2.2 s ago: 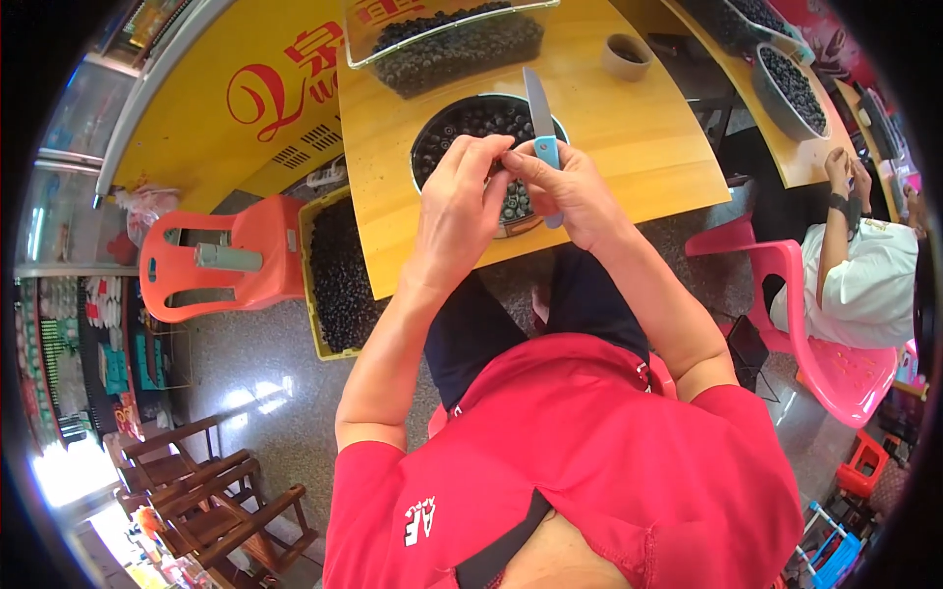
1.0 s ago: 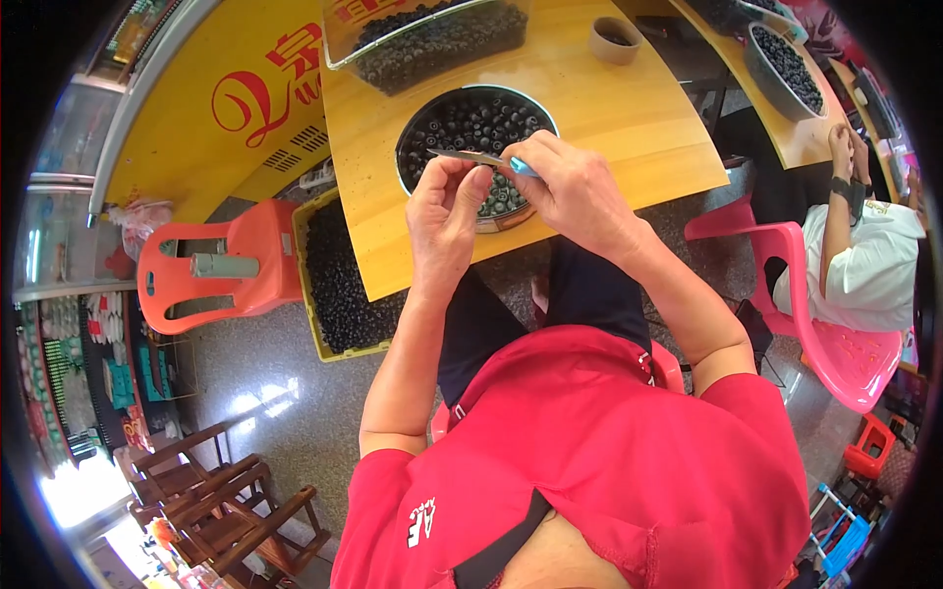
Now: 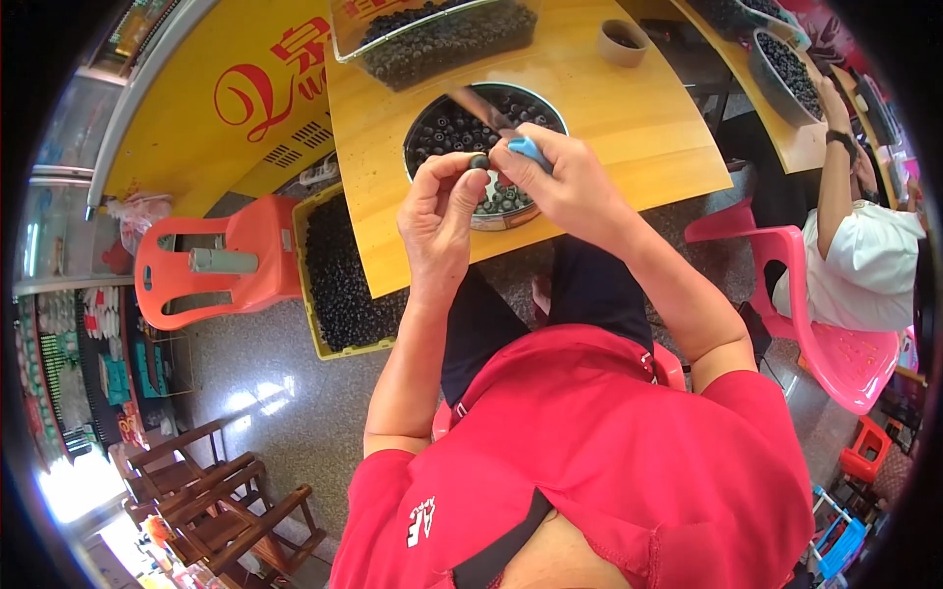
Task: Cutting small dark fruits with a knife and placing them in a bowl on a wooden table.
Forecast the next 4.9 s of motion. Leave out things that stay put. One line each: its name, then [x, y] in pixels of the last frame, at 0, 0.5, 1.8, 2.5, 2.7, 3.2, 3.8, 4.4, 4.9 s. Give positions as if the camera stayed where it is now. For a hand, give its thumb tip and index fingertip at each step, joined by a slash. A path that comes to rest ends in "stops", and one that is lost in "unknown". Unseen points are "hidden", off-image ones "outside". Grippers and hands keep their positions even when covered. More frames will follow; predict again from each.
knife with blue handle: [514, 138] [501, 161] [524, 130] [643, 131] [636, 130] [629, 131] [538, 132] stops
small dark round fruit: [479, 162] [474, 164] [424, 181] hidden hidden hidden hidden hidden hidden
left hand: [482, 177]/[479, 162] [477, 171]/[473, 164] [429, 197]/[417, 182] [326, 247]/[314, 238] [428, 187]/[430, 170] [495, 177]/[487, 167] [512, 175]/[502, 147] [498, 178]/[494, 164] [495, 180]/[490, 163]
right hand: [497, 161]/[505, 166] [514, 167]/[513, 154] [507, 142]/[503, 161] [629, 125]/[618, 133] [622, 125]/[612, 134] [612, 129]/[603, 137] [512, 155]/[506, 158] [510, 151]/[507, 157] [510, 163]/[510, 163]

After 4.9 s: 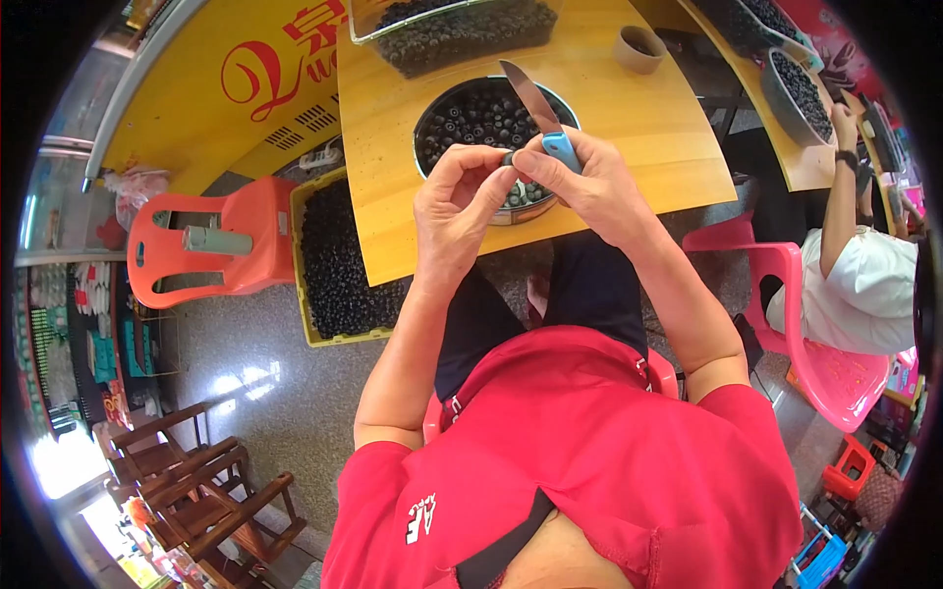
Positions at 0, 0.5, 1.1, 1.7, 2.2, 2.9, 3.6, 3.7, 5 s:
knife with blue handle: [553, 133] [549, 135] [530, 154] [520, 163] [544, 137] [641, 138] [616, 142] [608, 139] [550, 127]
small dark round fruit: [510, 159] [505, 161] [502, 161] [491, 163] [450, 186] hidden hidden hidden hidden
left hand: [507, 174]/[503, 156] [502, 175]/[499, 160] [495, 170]/[498, 157] [490, 165]/[499, 153] [441, 195]/[448, 183] [321, 220]/[317, 214] [508, 168]/[511, 155] [513, 165]/[514, 154] [508, 179]/[508, 156]
right hand: [525, 157]/[524, 158] [527, 148]/[522, 167] [524, 165]/[532, 159] [534, 168]/[531, 155] [546, 143]/[553, 139] [632, 142]/[619, 142] [609, 154]/[594, 154] [599, 153]/[585, 152] [533, 156]/[522, 157]

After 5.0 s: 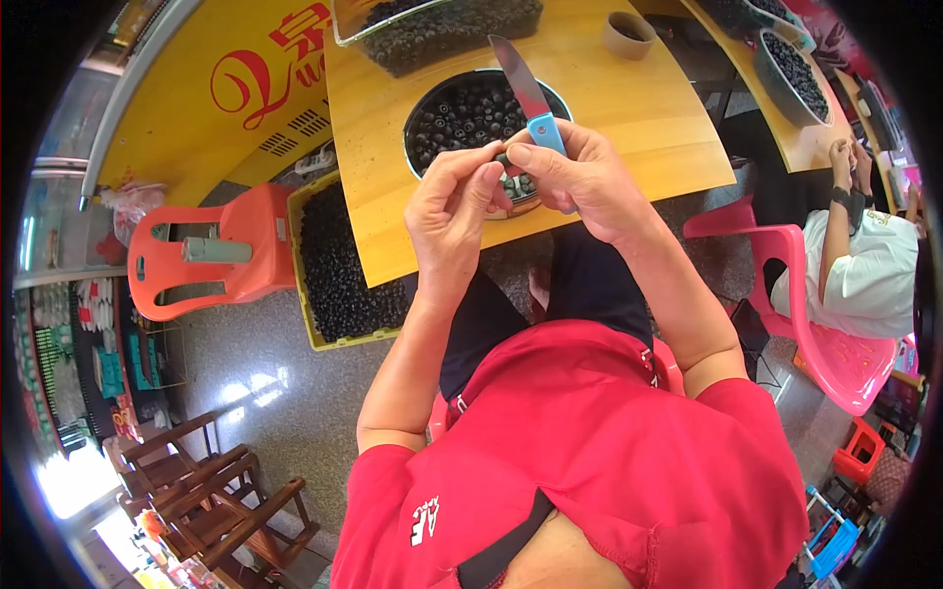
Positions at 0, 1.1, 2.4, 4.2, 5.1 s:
knife with blue handle: [539, 118] [520, 153] [538, 130] [642, 131] [542, 121]
left hand: [500, 173]/[499, 149] [489, 168]/[487, 157] [492, 177]/[491, 159] [517, 161]/[513, 151] [491, 170]/[483, 149]
right hand: [524, 148]/[513, 149] [526, 168]/[530, 154] [513, 165]/[516, 165] [621, 134]/[619, 145] [511, 156]/[507, 149]

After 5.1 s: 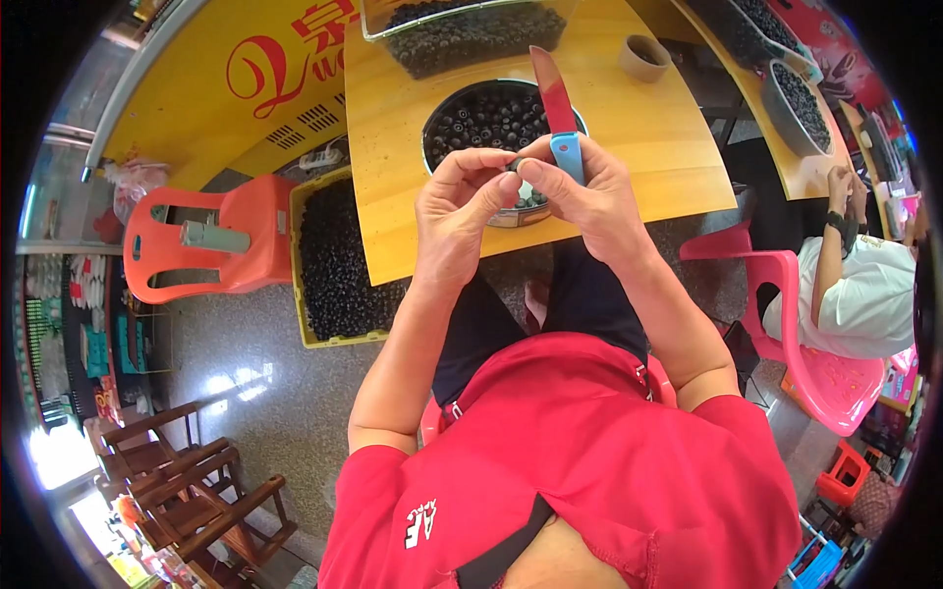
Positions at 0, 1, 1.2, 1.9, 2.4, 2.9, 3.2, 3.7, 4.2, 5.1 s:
knife with blue handle: [564, 134] [540, 174] [541, 175] [562, 153] [659, 121] [671, 143] [675, 142] [677, 143] [681, 146] [662, 141]
small dark round fruit: [516, 165] [524, 168] [524, 166] [523, 181] [345, 216] hidden hidden hidden hidden hidden
left hand: [510, 178]/[503, 157] [521, 180]/[517, 167] [523, 178]/[518, 166] [519, 200]/[516, 179] [348, 223]/[340, 216] [349, 290]/[345, 288] [357, 281]/[353, 275] [372, 292]/[370, 287] [393, 291]/[392, 287] [480, 162]/[476, 154]
right hand: [532, 165]/[528, 158] [552, 184]/[554, 168] [553, 179]/[557, 165] [546, 170]/[533, 185] [637, 124]/[626, 128] [654, 140]/[646, 142] [659, 140]/[649, 141] [662, 138]/[653, 142] [664, 142]/[656, 147] [644, 140]/[636, 145]

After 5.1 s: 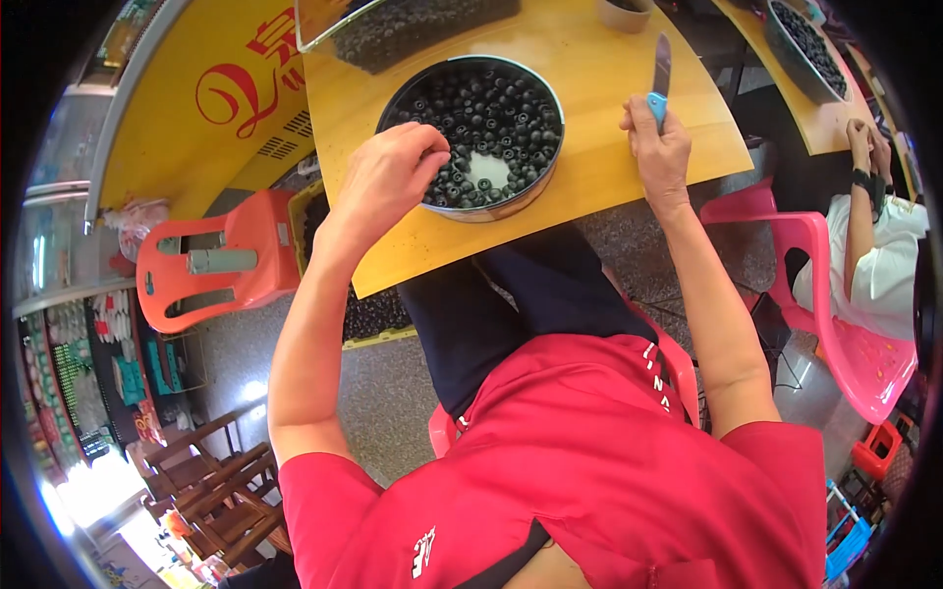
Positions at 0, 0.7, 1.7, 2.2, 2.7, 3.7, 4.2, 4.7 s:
knife with blue handle: [657, 99] [655, 99] [647, 95] [643, 93] [626, 89] [492, 95] [496, 144] [521, 103]
left hand: [443, 156]/[439, 148] [450, 155]/[444, 148] [473, 153]/[459, 149] [457, 135]/[454, 126] [466, 150]/[469, 133] [465, 160]/[469, 147] [461, 155]/[466, 145] [452, 161]/[455, 144]
right hand: [635, 100]/[627, 107] [631, 101]/[624, 108] [624, 99]/[618, 107] [623, 98]/[617, 108] [606, 98]/[600, 107] [480, 130]/[486, 146] [516, 153]/[517, 134] [521, 127]/[533, 117]

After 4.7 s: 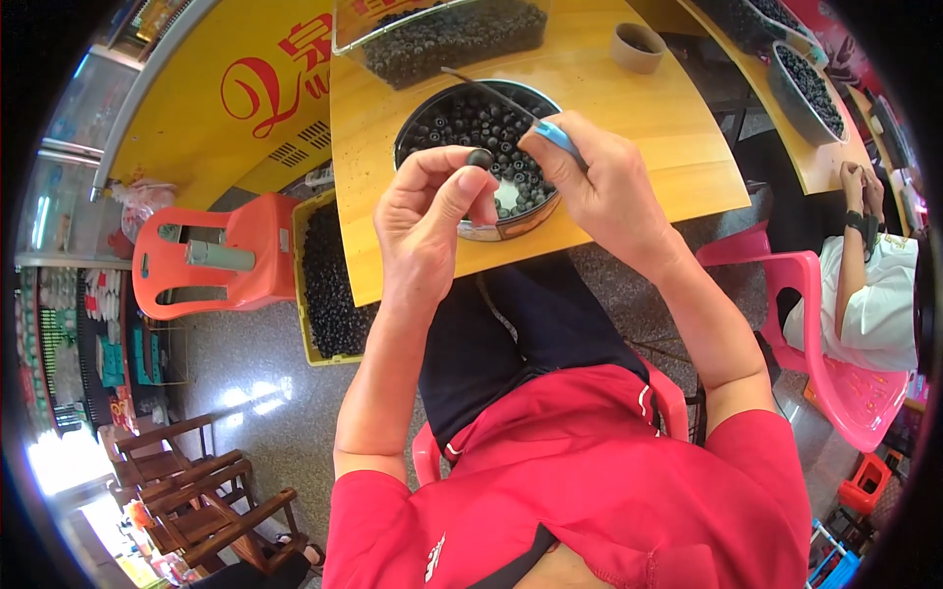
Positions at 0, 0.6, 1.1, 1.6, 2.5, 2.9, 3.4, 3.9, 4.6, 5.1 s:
knife with blue handle: [539, 125] [533, 125] [614, 102] [626, 129] [646, 112] [627, 112] [631, 121] [628, 121] [623, 121] [548, 109]
small dark round fruit: [480, 159] [500, 167] [329, 197] hidden hidden hidden hidden hidden hidden hidden
left hand: [471, 171]/[475, 156] [502, 186]/[497, 164] [333, 204]/[326, 198] [321, 248]/[310, 240] [458, 165]/[456, 165] [495, 177]/[494, 175] [510, 190]/[492, 184] [516, 190]/[496, 187] [502, 192]/[494, 179] [498, 152]/[491, 133]
right hand: [537, 147]/[548, 140] [511, 151]/[515, 171] [590, 117]/[591, 135] [607, 134]/[605, 152] [627, 117]/[614, 132] [604, 124]/[596, 142] [607, 131]/[600, 148] unknown

